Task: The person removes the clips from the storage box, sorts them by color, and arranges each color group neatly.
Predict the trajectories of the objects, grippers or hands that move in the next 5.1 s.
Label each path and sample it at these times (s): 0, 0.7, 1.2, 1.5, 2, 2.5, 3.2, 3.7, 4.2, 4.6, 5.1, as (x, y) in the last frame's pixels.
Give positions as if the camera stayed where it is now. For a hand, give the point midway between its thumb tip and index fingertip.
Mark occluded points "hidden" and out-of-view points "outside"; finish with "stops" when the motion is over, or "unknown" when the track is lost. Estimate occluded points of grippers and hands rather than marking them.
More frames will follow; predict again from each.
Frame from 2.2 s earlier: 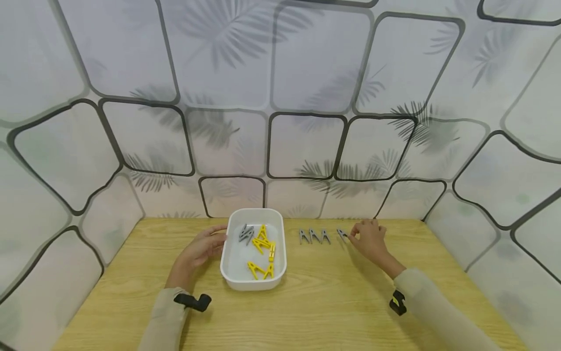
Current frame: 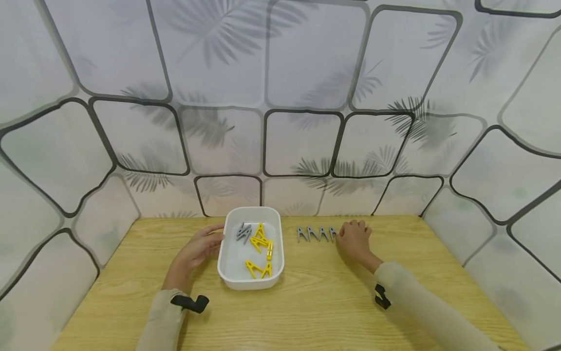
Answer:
right hand: (339, 236) (338, 235) (336, 230) (330, 223) (303, 209) (276, 217) (249, 235) (247, 238) (245, 239) (248, 239) (252, 239)

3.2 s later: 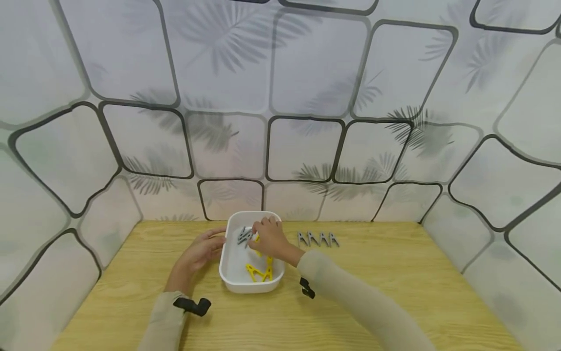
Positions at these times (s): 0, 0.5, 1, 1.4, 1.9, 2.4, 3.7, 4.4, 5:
grey clip: (247, 237) (247, 237) (246, 237) (246, 238) (244, 242) (249, 236) (321, 218) (346, 227) (348, 234)
right hand: (251, 239) (249, 242) (247, 242) (249, 243) (253, 242) (258, 234) (329, 220) (353, 230) (355, 236)

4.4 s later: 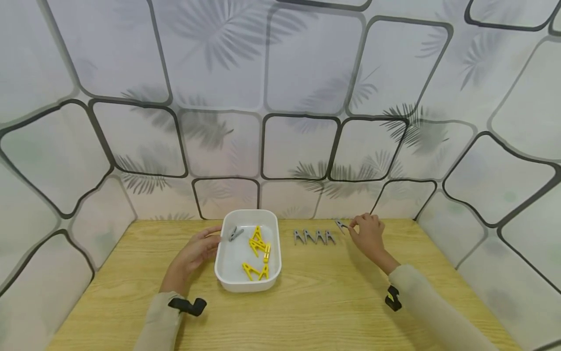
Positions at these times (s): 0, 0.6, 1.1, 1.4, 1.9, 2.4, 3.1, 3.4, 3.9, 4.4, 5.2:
grey clip: (342, 225) (344, 232) (344, 235) (343, 235) (342, 236) (341, 236) stops
right hand: (349, 228) (351, 233) (350, 234) (349, 237) (348, 239) (347, 241) (344, 242) (344, 240) (340, 230) (315, 220) (261, 215)

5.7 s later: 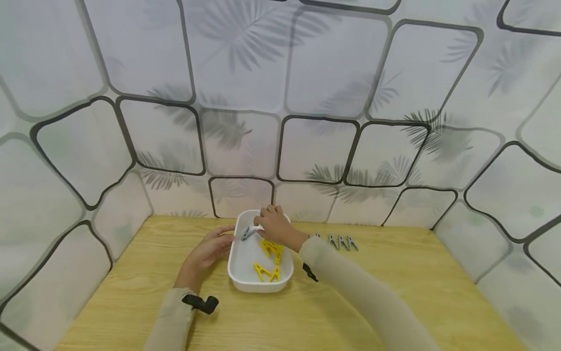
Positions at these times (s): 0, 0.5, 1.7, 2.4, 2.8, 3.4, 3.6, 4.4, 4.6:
grey clip: (248, 233) (247, 233) (249, 237) (287, 218) (319, 218) (357, 227) (361, 232) (362, 242) (361, 242)
right hand: (256, 228) (253, 231) (258, 235) (295, 222) (326, 223) (363, 233) (368, 239) (367, 251) (364, 251)

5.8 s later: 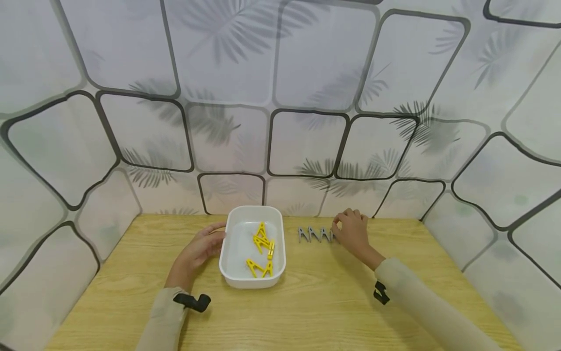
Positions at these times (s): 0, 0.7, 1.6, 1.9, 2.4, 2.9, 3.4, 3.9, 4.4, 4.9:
yellow clip: (254, 267) (254, 267) (254, 267) (254, 267) (253, 267) (251, 266) (247, 255) (264, 230) (298, 228) (308, 241)
right hand: (334, 224) (283, 226) (258, 257) (260, 263) (260, 266) (258, 264) (253, 253) (271, 231) (303, 231) (312, 243)

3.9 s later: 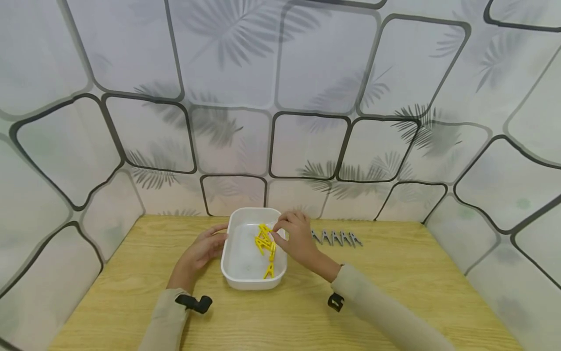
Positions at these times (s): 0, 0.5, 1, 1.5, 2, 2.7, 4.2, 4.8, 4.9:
yellow clip: (266, 231) (300, 230) (310, 243) (309, 250) (305, 253) (304, 253) hidden (303, 248) (303, 248)
right hand: (272, 233) (304, 233) (314, 245) (315, 252) (312, 258) (308, 252) (267, 244) (265, 250) (266, 251)

